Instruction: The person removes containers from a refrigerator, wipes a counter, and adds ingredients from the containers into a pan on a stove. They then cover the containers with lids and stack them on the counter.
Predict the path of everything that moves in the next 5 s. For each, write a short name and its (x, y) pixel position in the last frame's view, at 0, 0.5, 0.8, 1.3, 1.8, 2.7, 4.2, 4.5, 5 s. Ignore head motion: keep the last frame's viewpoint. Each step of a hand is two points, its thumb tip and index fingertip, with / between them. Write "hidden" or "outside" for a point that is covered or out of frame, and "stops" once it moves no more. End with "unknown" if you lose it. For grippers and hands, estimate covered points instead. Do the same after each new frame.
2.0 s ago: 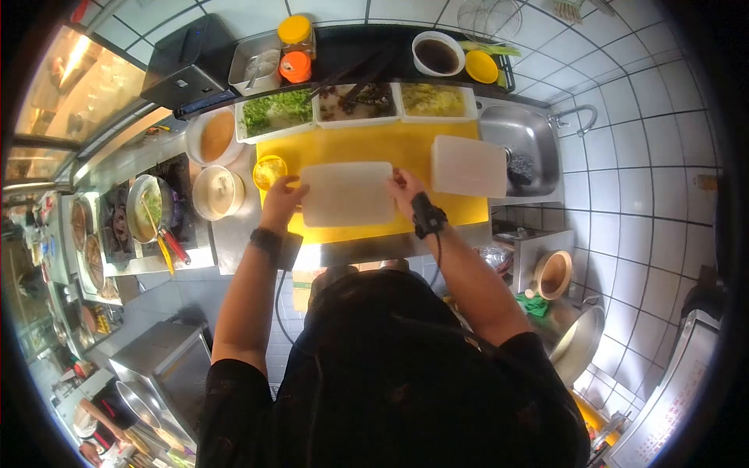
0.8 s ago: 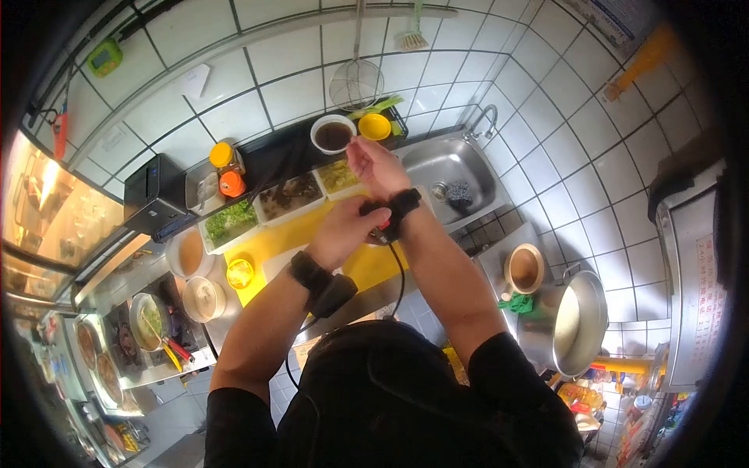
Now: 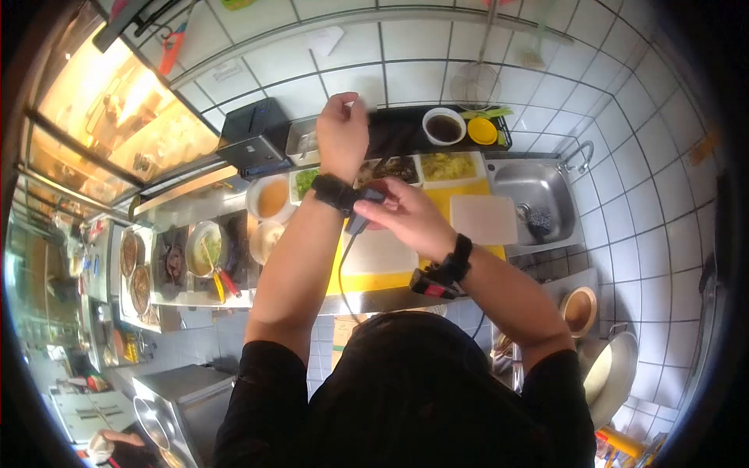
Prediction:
lidded translucent plastic container: (483, 219) (483, 219) (483, 219) (483, 219) (483, 219) (483, 218) (381, 239) stops
left hand: (362, 102)/(358, 100) (329, 128)/(340, 141) (331, 128)/(346, 138) (328, 132)/(351, 133) (305, 248)/(309, 235) (458, 233)/(449, 213) (347, 252)/(341, 240) (344, 251)/(340, 232) (347, 252)/(351, 234)
right hand: (362, 205)/(365, 199) (342, 245)/(347, 242) (346, 254)/(346, 254) (365, 264)/(355, 240) (494, 272)/(485, 261) (515, 221)/(515, 219) (410, 214)/(413, 227) (410, 208)/(416, 217) (484, 176)/(489, 180)

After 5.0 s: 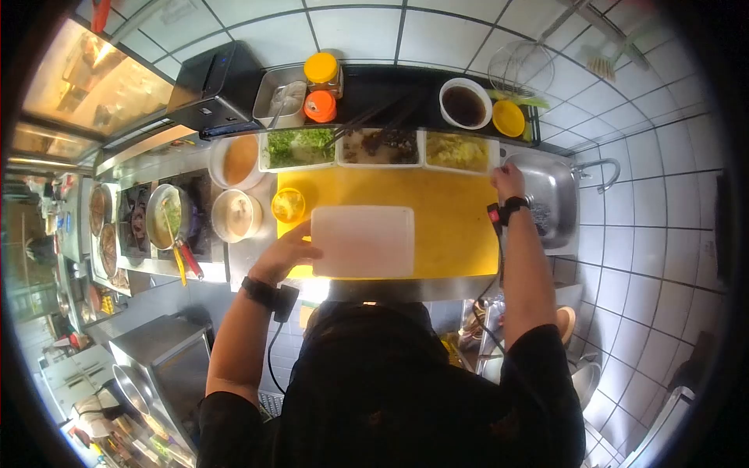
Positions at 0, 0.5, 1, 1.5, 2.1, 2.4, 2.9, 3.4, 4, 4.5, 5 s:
lidded translucent plastic container: (363, 241) (399, 246) (417, 252) hidden hidden hidden hidden hidden hidden hidden hidden
white container of yellow vegetables: (460, 152) (510, 214) (491, 224) (421, 235) (419, 234) (419, 234) (419, 234) (419, 234) (419, 234) hidden hidden
left hand: (321, 254)/(328, 225) (350, 254)/(355, 227) (376, 251)/(380, 226) (325, 210)/(319, 184) unknown
right hand: (495, 167)/(499, 171) (532, 244)/(530, 244) (535, 264)/(530, 264) (471, 253)/(481, 262) (511, 274)/(512, 272) (515, 279)/(514, 279) (511, 287)/(511, 283) (509, 288)/(509, 284) (507, 268)/(502, 262) (480, 258)/(480, 242) (474, 259)/(478, 227)

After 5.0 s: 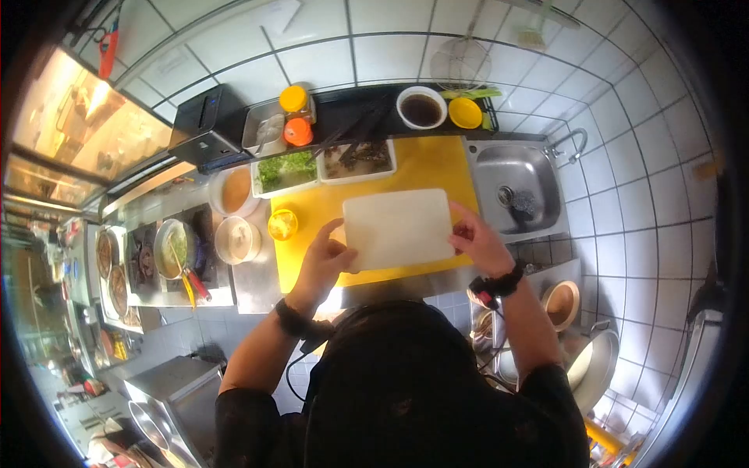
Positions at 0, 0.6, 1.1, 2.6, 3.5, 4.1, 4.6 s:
white container of dark food: (357, 160) (357, 160) (374, 164) (393, 235) stops
white container of chopped greens: (286, 172) (286, 172) (290, 170) (298, 276) stops
left hand: (356, 253)/(346, 224) (273, 204)/(271, 192) (284, 194)/(287, 188) (306, 307)/(306, 305) unknown
right hand: (450, 239)/(449, 210) (443, 182)/(429, 163) (412, 177)/(415, 170) (452, 273)/(464, 264) (492, 282)/(517, 249) (503, 285)/(525, 259) (496, 272)/(514, 248)

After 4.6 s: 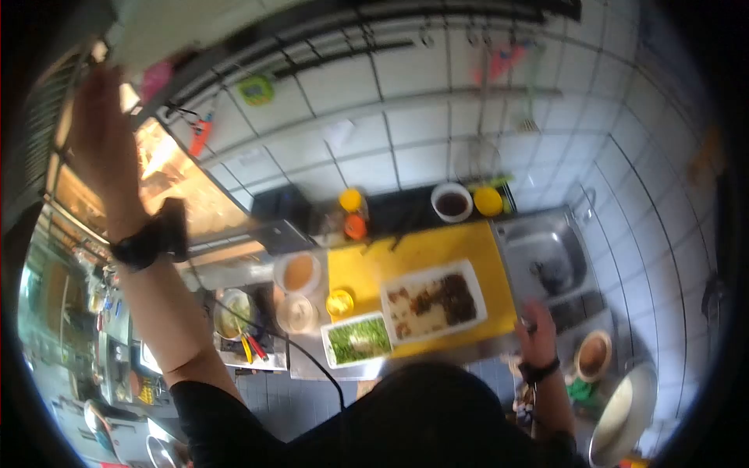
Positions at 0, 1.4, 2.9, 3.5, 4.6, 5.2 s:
large translucent lid: (164, 29) (436, 292) stops
small translucent lid: hidden hidden (280, 4) (223, 198) (346, 340) (345, 335)
left hand: (112, 84)/(108, 70) (408, 319)/(391, 280) (210, 38)/(219, 30) (179, 251)/(175, 230) (319, 365)/(324, 351) (325, 371)/(330, 362)
right hand: (516, 325)/(529, 303) (484, 305)/(484, 287) (548, 320)/(543, 316) (507, 346)/(503, 347) (384, 336)/(389, 332) (381, 344)/(390, 337)

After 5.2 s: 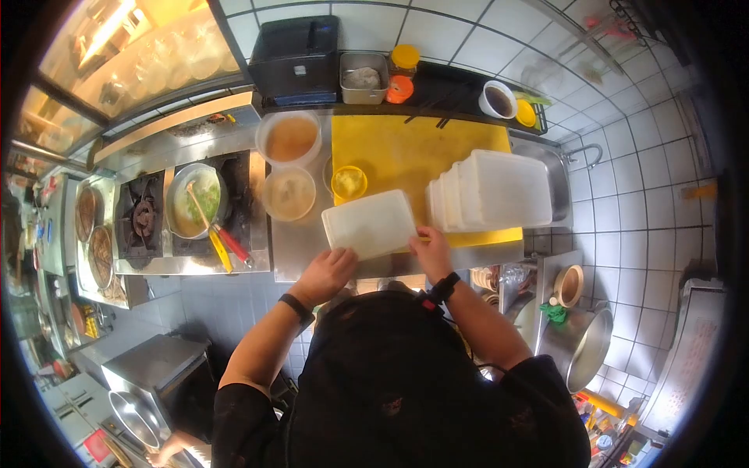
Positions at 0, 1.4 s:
small translucent lid: (370, 225) (411, 283)
small yellow cup: (349, 183) (376, 208)
left hand: (347, 274)/(355, 261) (367, 213)/(377, 179)
right hand: (411, 238)/(418, 230) (451, 297)/(451, 291)

